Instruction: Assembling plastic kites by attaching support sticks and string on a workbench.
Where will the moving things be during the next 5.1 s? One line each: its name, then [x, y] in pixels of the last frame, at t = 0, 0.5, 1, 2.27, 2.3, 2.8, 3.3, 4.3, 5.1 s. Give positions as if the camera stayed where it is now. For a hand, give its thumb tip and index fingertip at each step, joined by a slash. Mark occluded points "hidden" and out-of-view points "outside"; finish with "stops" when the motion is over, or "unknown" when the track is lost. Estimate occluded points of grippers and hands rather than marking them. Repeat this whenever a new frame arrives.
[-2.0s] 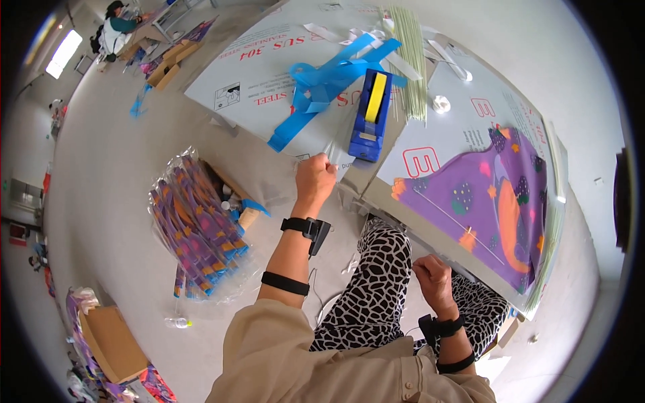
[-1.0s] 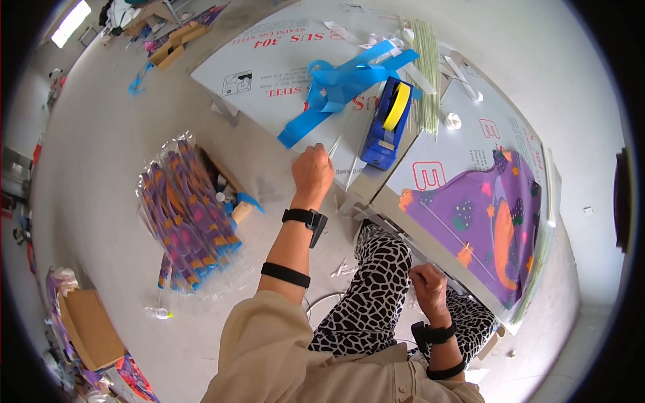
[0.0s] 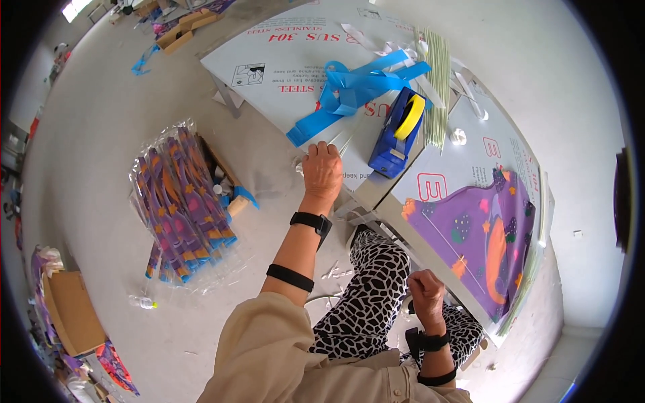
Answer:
thin white kite stick: [345, 145] [341, 145] [345, 165] [448, 176] [463, 174] [487, 135] [494, 119] [487, 299] [467, 300]
left hand: [331, 158]/[331, 156] [339, 155]/[326, 147] [335, 186]/[328, 185] [343, 263]/[343, 262] [347, 256]/[346, 253] [346, 264]/[347, 262] [350, 255]/[350, 254] [507, 285]/[498, 284] [483, 276]/[476, 283]
right hand: [412, 281]/[414, 280] [410, 279]/[412, 279] [410, 278]/[412, 276] [421, 206]/[412, 218] [442, 195]/[433, 207] [471, 155]/[470, 163] [465, 160]/[459, 163] [435, 344]/[426, 347] [439, 337]/[433, 336]

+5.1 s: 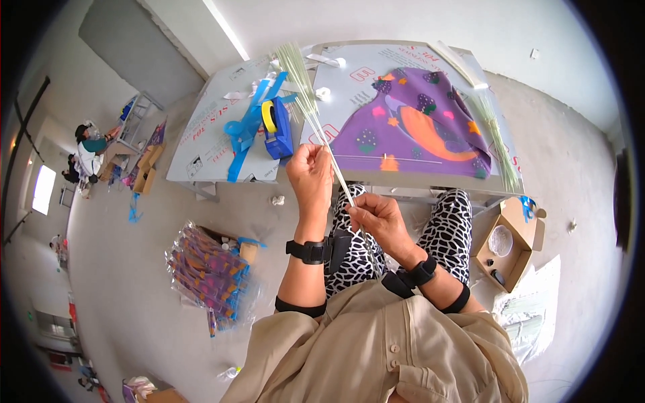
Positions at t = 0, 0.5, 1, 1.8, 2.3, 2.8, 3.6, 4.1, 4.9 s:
thin white kite stick: [336, 169] [352, 175] [349, 165] [354, 160] [351, 165] [348, 192] [380, 183] [387, 187] [418, 173]
thin white kite stick: hidden [348, 158] [365, 145] [368, 148] [398, 153] [492, 172] [498, 317] hidden hidden
left hand: [326, 147]/[328, 155] [338, 148]/[339, 155] [340, 143]/[342, 149] [368, 146]/[366, 155] [346, 144]/[347, 150] [341, 151]/[340, 158] [388, 131]/[383, 139] [397, 134]/[394, 143] [412, 144]/[414, 153]
right hand: [352, 210]/[348, 213] [367, 199]/[363, 206] [375, 194]/[371, 202] [379, 190]/[375, 196] [399, 182]/[392, 186] [483, 198]/[481, 187] [490, 319]/[492, 316] [492, 302]/[488, 303] [429, 229]/[417, 232]

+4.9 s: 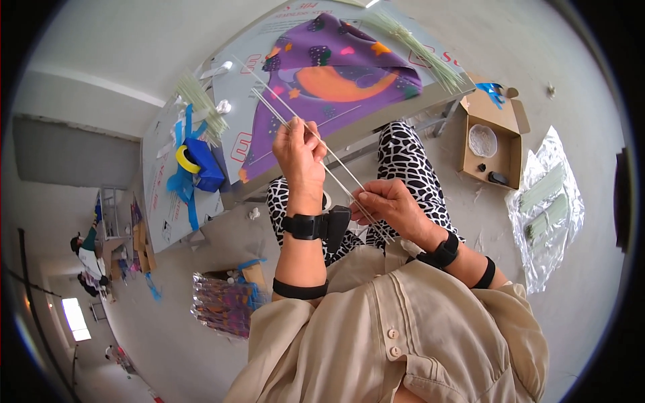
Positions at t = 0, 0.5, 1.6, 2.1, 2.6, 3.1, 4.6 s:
thin white kite stick: hidden [325, 122] [332, 116] [330, 119] [321, 119] [314, 125] [362, 120]
thin white kite stick: hidden hidden [327, 122] [324, 123] hidden hidden [301, 117]
left hand: [296, 116]/[303, 125] [287, 127]/[301, 122] [326, 145]/[329, 147] [328, 144]/[329, 146] [329, 141]/[331, 144] [326, 140]/[332, 145] [318, 139]/[324, 149]
right hand: [363, 192]/[353, 200] [359, 184]/[353, 189] [361, 166]/[354, 174] [356, 168]/[349, 174] [352, 171]/[347, 175] [354, 167]/[348, 169] [373, 156]/[366, 154]

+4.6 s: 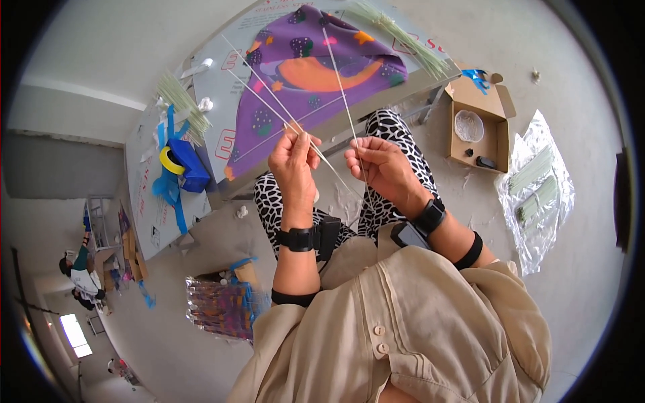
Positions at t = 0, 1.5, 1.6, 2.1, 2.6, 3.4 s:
thin white kite stick: [292, 131] [311, 141] [309, 140] [312, 151] [260, 147] [209, 222]
thin white kite stick: [348, 111] [544, 230] [544, 225] hidden hidden hidden
thin white kite stick: [285, 111] [291, 128] [288, 127] [289, 139] [254, 126] [207, 212]
left hand: [303, 132]/[310, 141] [296, 117]/[297, 123] [303, 116]/[304, 122] [299, 122]/[301, 127] [275, 146]/[278, 154] [217, 222]/[222, 224]
right hand: [361, 146]/[353, 145] [528, 236]/[527, 239] [530, 239]/[528, 243] [437, 178]/[432, 178] [320, 189]/[318, 180] [248, 239]/[250, 242]

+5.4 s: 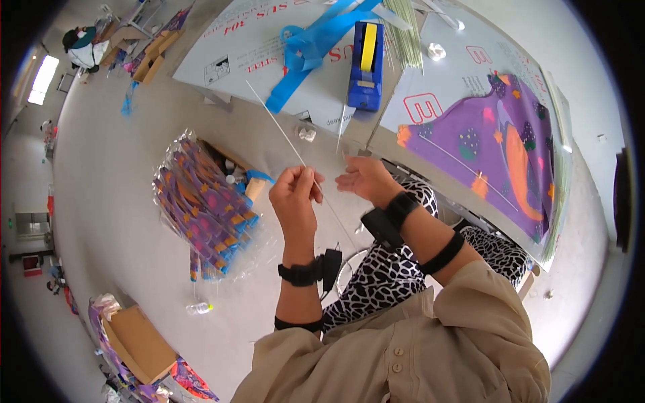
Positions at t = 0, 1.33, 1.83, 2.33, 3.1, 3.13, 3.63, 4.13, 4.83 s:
thin white kite stick: [302, 163] [375, 187] [366, 183] [366, 189] [381, 199] [384, 199] [419, 192] [439, 162] [378, 137]
piece of clear tape: hidden hidden [355, 76] [365, 272] [341, 244] [344, 242] [351, 238] [261, 234] [274, 215]
left hand: [310, 170]/[315, 174] [347, 74]/[345, 75] [355, 62]/[345, 66] [363, 268]/[362, 269] [333, 250]/[338, 243] [333, 247]/[337, 239] [313, 249]/[321, 249] [254, 250]/[255, 245] [264, 229]/[267, 224]
right hand: [344, 161]/[341, 166] [371, 229]/[369, 232] [365, 220]/[363, 223] [366, 208]/[363, 211] [371, 218]/[369, 223] [374, 216]/[372, 222] [421, 192]/[418, 196] [435, 173]/[432, 177] [372, 146]/[372, 153]

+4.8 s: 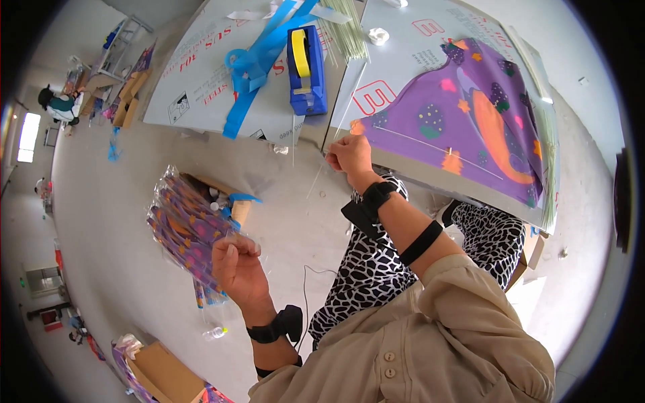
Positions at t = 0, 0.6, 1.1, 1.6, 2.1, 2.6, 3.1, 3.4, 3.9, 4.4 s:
thin white kite stick: [336, 136] [346, 127] stops
piece of clear tape: [236, 235] [281, 222] [341, 272] [361, 281] [368, 277] [371, 270] [394, 311] [396, 294] [401, 281] [405, 272]
left hand: [229, 249]/[231, 244] [249, 232]/[266, 224] [312, 291]/[332, 278] [336, 286]/[336, 280] [341, 286]/[341, 280] [346, 271]/[346, 272] [372, 329]/[372, 316] [365, 301]/[367, 293] [378, 285]/[384, 271] [394, 279]/[394, 272]
right hand: [332, 146]/[333, 153] [328, 181]/[313, 191] [370, 264]/[361, 254] [386, 271]/[399, 267] [389, 271]/[397, 271] [394, 262]/[411, 262] [389, 319]/[406, 299] [397, 308]/[403, 293] [415, 292]/[406, 287] [417, 284]/[409, 286]

